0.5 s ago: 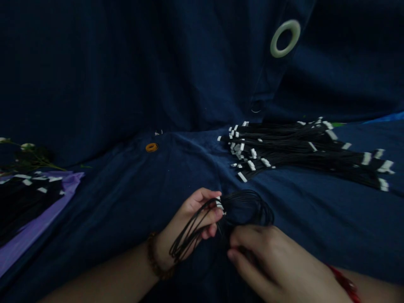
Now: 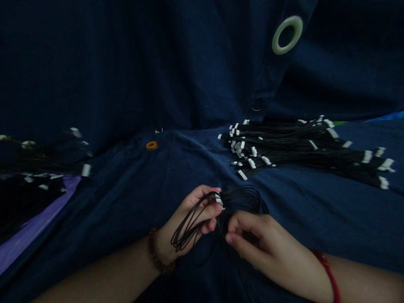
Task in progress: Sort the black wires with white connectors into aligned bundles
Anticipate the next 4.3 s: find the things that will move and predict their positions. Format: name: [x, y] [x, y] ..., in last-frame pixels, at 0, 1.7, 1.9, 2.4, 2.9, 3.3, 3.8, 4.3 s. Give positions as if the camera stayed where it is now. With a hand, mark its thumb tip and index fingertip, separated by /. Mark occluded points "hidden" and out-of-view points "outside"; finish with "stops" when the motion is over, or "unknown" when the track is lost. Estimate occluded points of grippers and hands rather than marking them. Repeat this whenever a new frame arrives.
black wire bundle with white connectors: [227, 205] [237, 204] [242, 209] [242, 209] [242, 208] [245, 207] [247, 209] [246, 210]
left hand: [223, 205]/[217, 192] [222, 209]/[216, 195] [224, 223]/[215, 205] [222, 223]/[216, 208] [221, 220]/[215, 206] [224, 222]/[217, 208] [227, 228]/[221, 213] [229, 228]/[222, 212]

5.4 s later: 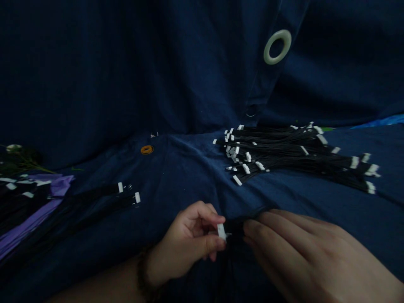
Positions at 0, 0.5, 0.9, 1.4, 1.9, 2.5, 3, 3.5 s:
black wire bundle with white connectors: [237, 229] [237, 229] [238, 227] [234, 233] [221, 208] stops
left hand: [224, 244]/[220, 226] [225, 245]/[221, 226] [223, 246]/[220, 225] [227, 244]/[223, 225] [211, 205]/[207, 195] [215, 211]/[209, 197] [214, 209]/[210, 195] [212, 206]/[209, 196]
right hand: [261, 249]/[249, 253] [260, 250]/[247, 251] [261, 252]/[243, 250] [250, 243]/[241, 249] [244, 249]/[238, 267] [218, 260]/[212, 251] [216, 250]/[214, 253] [218, 243]/[223, 252]

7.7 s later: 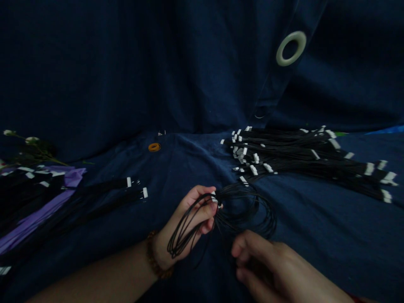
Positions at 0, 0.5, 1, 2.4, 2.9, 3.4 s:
black wire bundle with white connectors: [229, 206] [229, 206] [227, 204] [254, 226] stops
left hand: [217, 202]/[214, 192] [219, 202]/[214, 191] [220, 204]/[213, 192] [237, 248]/[231, 229] [236, 246]/[233, 229] [239, 248]/[235, 229]
right hand: [251, 273]/[234, 262] [254, 267]/[244, 275] [301, 225]/[303, 248] unknown

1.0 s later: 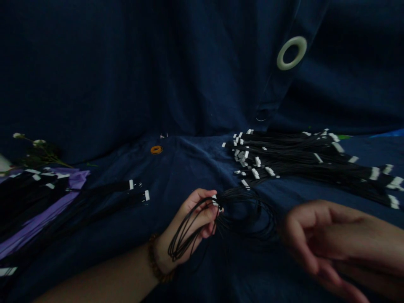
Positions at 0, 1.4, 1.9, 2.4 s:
black wire bundle with white connectors: [229, 209] [255, 232] stops
left hand: [221, 208]/[214, 196] [238, 254]/[232, 234] [237, 252]/[234, 234] [241, 254]/[237, 234]

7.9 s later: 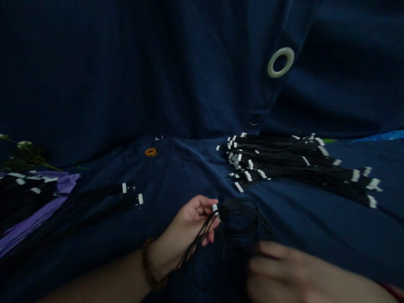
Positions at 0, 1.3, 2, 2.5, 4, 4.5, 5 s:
black wire bundle with white connectors: [234, 221] [247, 237] [245, 235] [245, 233] hidden hidden [295, 151]
left hand: [222, 218]/[214, 206] [229, 253]/[227, 237] stops
right hand: [261, 299]/outside [281, 251]/[265, 258] [272, 246]/[256, 255] [267, 247]/[257, 256] [280, 122]/[254, 140] [338, 150]/[295, 172] [235, 176]/[229, 148]

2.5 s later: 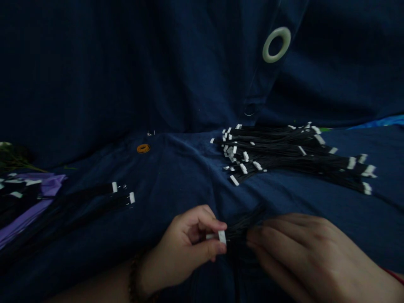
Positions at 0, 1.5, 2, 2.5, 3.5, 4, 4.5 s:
black wire bundle with white connectors: [240, 229] hidden hidden [292, 140] hidden hidden hidden
black wire bundle with white connectors: [69, 231] [69, 231] [69, 231] hidden hidden hidden [264, 229]
black wire bundle with white connectors: [59, 211] [59, 211] [59, 211] [59, 211] [42, 232] [6, 170] [133, 211]

